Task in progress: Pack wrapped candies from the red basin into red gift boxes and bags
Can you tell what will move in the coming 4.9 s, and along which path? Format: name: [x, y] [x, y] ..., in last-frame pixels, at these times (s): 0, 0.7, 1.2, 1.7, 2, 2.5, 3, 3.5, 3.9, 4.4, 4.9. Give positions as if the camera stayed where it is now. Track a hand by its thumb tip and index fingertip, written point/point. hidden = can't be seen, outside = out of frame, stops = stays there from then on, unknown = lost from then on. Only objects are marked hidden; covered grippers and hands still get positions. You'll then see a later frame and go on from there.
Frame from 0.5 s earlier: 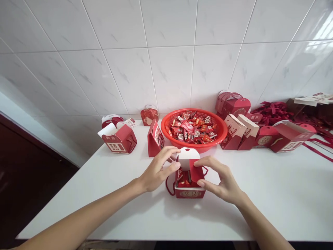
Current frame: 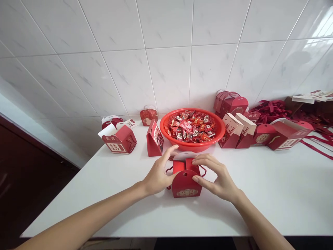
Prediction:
red gift box with cord handles: [186, 179] [187, 177] [187, 176] [190, 182] [190, 184] [189, 190] [192, 190] [213, 186] [276, 161] [273, 146] [278, 145]
left hand: [184, 171]/[180, 147] [184, 172]/[185, 162] [184, 171]/[186, 160] [181, 167]/[184, 160] [178, 168]/[191, 166] [183, 181]/[194, 163] [185, 193]/[202, 168] [185, 192]/[199, 169] [184, 184]/[195, 175] [183, 182]/[192, 178] [154, 137]/[156, 132]
right hand: [194, 176]/[192, 167] [198, 163]/[202, 175] [207, 158]/[211, 166] [188, 171]/[190, 172] [187, 170]/[187, 173] [187, 164]/[186, 168] [188, 170]/[189, 173] [229, 153]/[230, 159] [288, 137]/[293, 140] [287, 132]/[289, 134] [289, 131]/[289, 131]

